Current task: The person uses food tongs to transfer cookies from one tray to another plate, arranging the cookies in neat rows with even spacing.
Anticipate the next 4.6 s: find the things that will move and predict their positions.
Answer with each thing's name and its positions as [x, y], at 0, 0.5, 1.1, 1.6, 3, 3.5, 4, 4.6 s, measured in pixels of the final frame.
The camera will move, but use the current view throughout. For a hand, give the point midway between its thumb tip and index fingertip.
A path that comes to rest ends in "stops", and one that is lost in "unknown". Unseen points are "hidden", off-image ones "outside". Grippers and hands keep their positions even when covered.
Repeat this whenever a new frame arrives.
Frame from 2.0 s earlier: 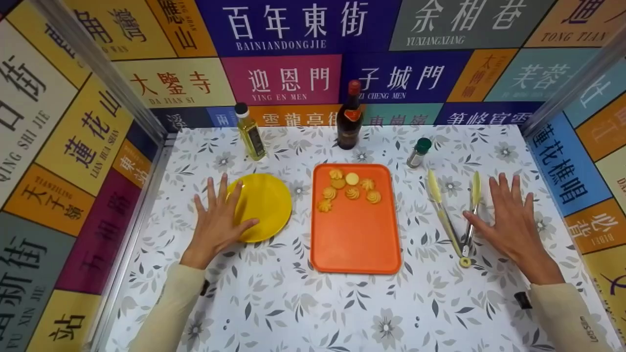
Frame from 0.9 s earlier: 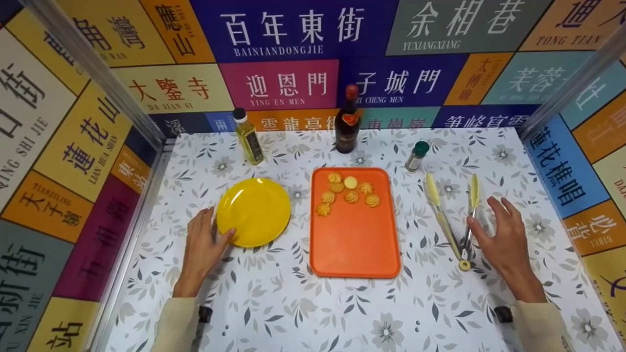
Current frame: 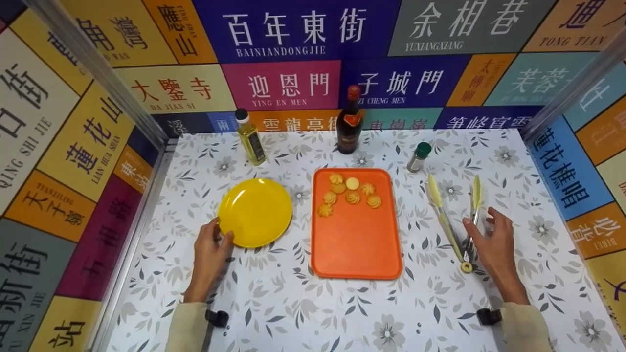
metal tongs with yellow tips: [459, 222] [458, 221] [458, 220] [458, 219] [468, 212] [475, 212] [467, 211] [458, 208]
left hand: [231, 221] [230, 220] [237, 214] stops
right hand: [482, 210] [471, 213] [466, 213] [463, 216] [475, 210] [479, 212] [467, 216] [466, 212]

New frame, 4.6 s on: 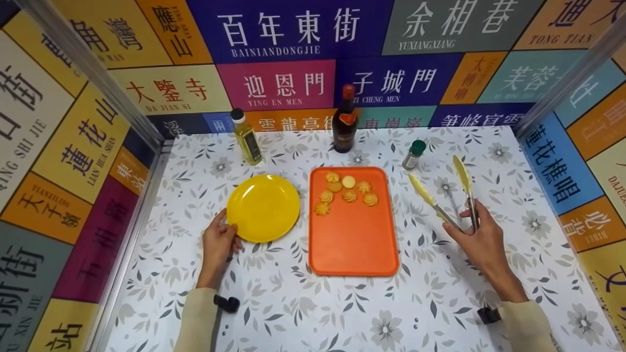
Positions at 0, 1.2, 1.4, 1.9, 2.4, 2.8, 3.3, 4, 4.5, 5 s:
metal tongs with yellow tips: [453, 204] [439, 204] [437, 204] [434, 201] [427, 204] [421, 206] [417, 208] [413, 209] stops
right hand: [461, 208] [449, 210] [447, 210] [445, 208] [439, 208] [436, 212] [435, 213] [429, 211] stops

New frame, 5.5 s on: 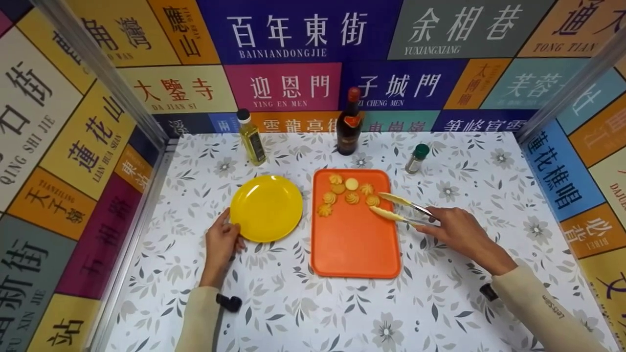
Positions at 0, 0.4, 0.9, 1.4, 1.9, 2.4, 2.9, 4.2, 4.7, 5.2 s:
metal tongs with yellow tips: [409, 212] [408, 212] [406, 212] [406, 211] [406, 212] [406, 212] [407, 210] [399, 203] [393, 201] [389, 201]
round swirl cookie: [373, 200] [373, 200] [373, 200] [373, 200] [373, 200] [373, 201] [375, 198] [364, 189] [360, 188] [356, 187]
right hand: [425, 218] [423, 218] [423, 218] [423, 216] [423, 217] [423, 219] [424, 216] [413, 208] [410, 209] [405, 205]

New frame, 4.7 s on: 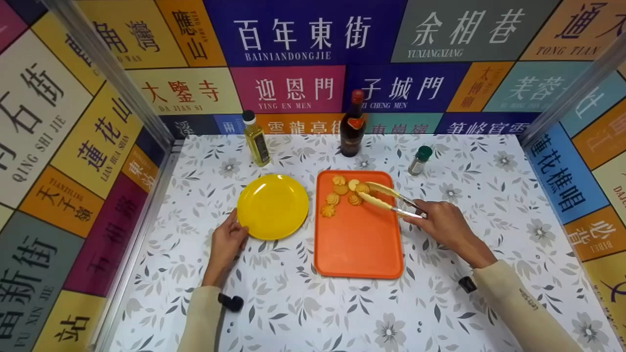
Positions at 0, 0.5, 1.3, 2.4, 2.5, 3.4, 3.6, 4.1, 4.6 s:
metal tongs with yellow tips: [396, 202] [392, 202] [378, 201] [349, 198] [346, 199] [332, 199] [330, 199] [323, 202] [319, 199]
round swirl cookie: [363, 189] [359, 188] [344, 187] [316, 187] [314, 189] [301, 190] [298, 191] [291, 194] [289, 191]
right hand: [412, 210] [407, 207] [395, 208] [367, 205] [365, 204] [350, 203] [348, 203] [341, 205] [339, 202]

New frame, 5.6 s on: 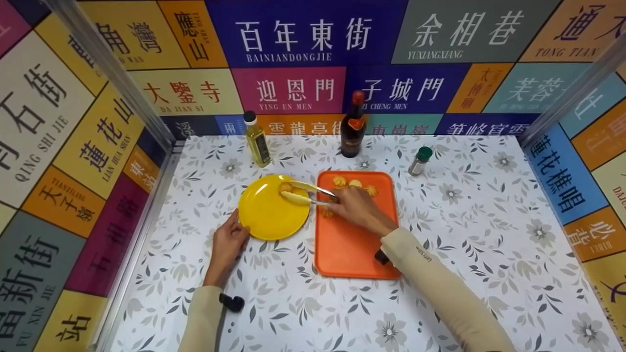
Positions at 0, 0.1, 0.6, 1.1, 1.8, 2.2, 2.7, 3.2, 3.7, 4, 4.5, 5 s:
metal tongs with yellow tips: [314, 196] [314, 196] [311, 194] [309, 193] [307, 193] [307, 194] [307, 194] [307, 193] [316, 190] [324, 189] [337, 188] [344, 189]
right hand: [333, 201] [333, 200] [329, 198] [326, 198] [323, 198] [322, 198] [323, 197] [325, 198] [333, 194] [339, 193] [351, 189] [360, 191]

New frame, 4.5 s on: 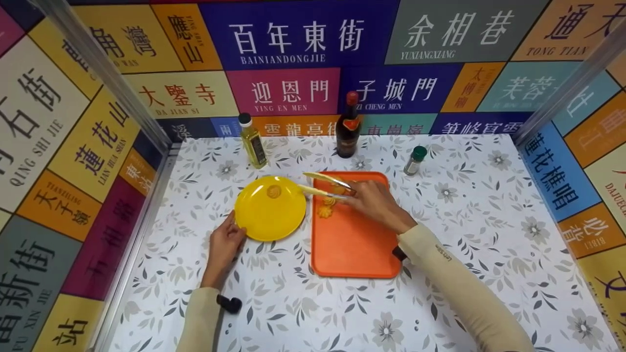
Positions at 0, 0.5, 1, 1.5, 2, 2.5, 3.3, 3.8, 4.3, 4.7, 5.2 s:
metal tongs with yellow tips: [333, 189] [340, 189] [344, 192] [354, 192] [367, 192] [377, 193] [390, 195] [396, 198] [399, 202] stops
right hand: [346, 189] [355, 191] [360, 190] [371, 196] [384, 197] [393, 199] [405, 199] [414, 203] [418, 207] stops

